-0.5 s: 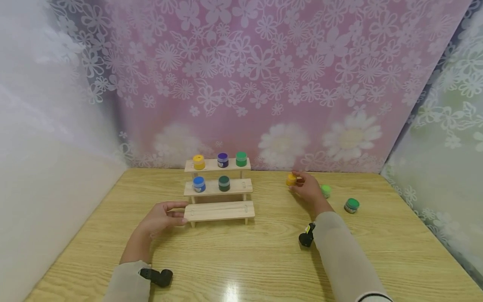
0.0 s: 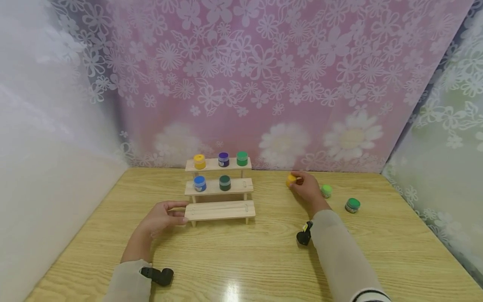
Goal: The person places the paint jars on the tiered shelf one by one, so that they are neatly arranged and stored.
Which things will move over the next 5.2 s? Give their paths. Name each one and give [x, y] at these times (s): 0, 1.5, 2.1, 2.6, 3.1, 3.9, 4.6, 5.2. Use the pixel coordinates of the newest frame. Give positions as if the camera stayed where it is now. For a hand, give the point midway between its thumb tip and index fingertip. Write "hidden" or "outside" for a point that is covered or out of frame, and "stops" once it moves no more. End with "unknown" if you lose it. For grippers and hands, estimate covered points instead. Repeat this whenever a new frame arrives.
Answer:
yellow paint jar: [291, 180] [284, 182] [282, 183] [279, 184] [273, 184] [262, 179] [250, 180] [245, 181]
right hand: [296, 178] [288, 180] [286, 182] [283, 183] [278, 182] [266, 178] [254, 178] [249, 179]

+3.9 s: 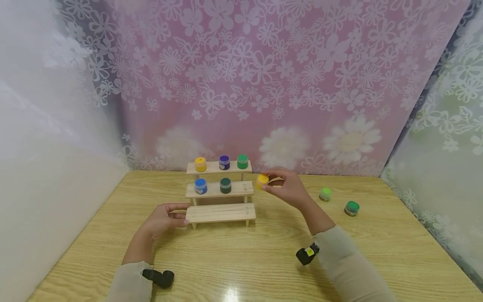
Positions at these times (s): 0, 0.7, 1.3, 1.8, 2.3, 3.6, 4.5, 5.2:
yellow paint jar: [262, 181] [250, 182] [246, 184] stops
right hand: [267, 180] [254, 180] [250, 182] [250, 182] [256, 180] [287, 184] [315, 188] [332, 190]

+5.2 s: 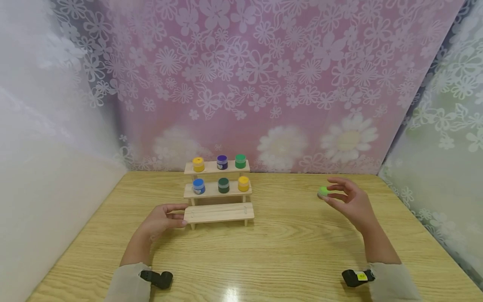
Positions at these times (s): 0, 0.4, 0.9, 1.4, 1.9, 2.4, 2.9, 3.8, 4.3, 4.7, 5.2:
green paint jar: [350, 206] [350, 206] [350, 206] [350, 206] [350, 206] [350, 206] [347, 205] [333, 197] [325, 196] [319, 194] [309, 193]
right hand: [330, 188] [340, 190] [350, 194] [355, 196] [355, 199] [351, 201] [348, 202] [334, 194] [326, 193] [321, 192] [313, 191]

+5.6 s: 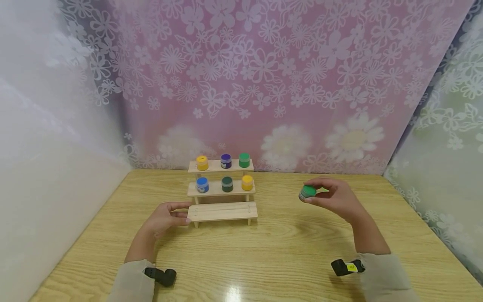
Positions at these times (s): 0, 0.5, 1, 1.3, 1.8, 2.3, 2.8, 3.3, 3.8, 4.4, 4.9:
green paint jar: [307, 194] [293, 197] [280, 197] [268, 198] [253, 199] [239, 202] [225, 206] [218, 210] stops
right hand: [310, 192] [296, 196] [283, 196] [272, 198] [257, 199] [241, 201] [228, 205] [221, 209] [218, 208] [222, 205] [233, 200]

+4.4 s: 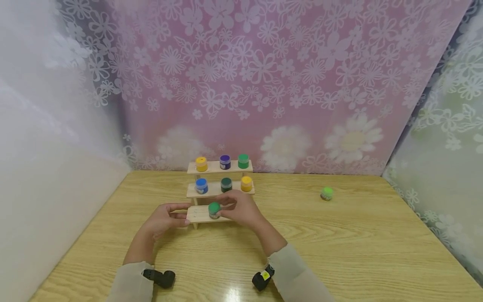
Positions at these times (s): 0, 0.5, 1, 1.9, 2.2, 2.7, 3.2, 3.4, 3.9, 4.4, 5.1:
right hand: [222, 206] [232, 201] [246, 197] [275, 190] [284, 186] [295, 183] [309, 181] [315, 182] [325, 186] [331, 189] [332, 190]

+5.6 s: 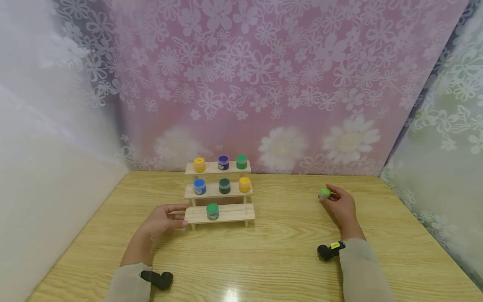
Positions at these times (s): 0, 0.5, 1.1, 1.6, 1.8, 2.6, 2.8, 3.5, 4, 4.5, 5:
lime green paint jar: [324, 194] [323, 194] [312, 192] [302, 191] [298, 190] [287, 190] [285, 190] [271, 195] [260, 199] [248, 205] [243, 210]
right hand: [328, 191] [327, 191] [316, 188] [305, 188] [300, 188] [291, 188] [289, 189] [276, 193] [264, 198] [253, 203] [247, 208]

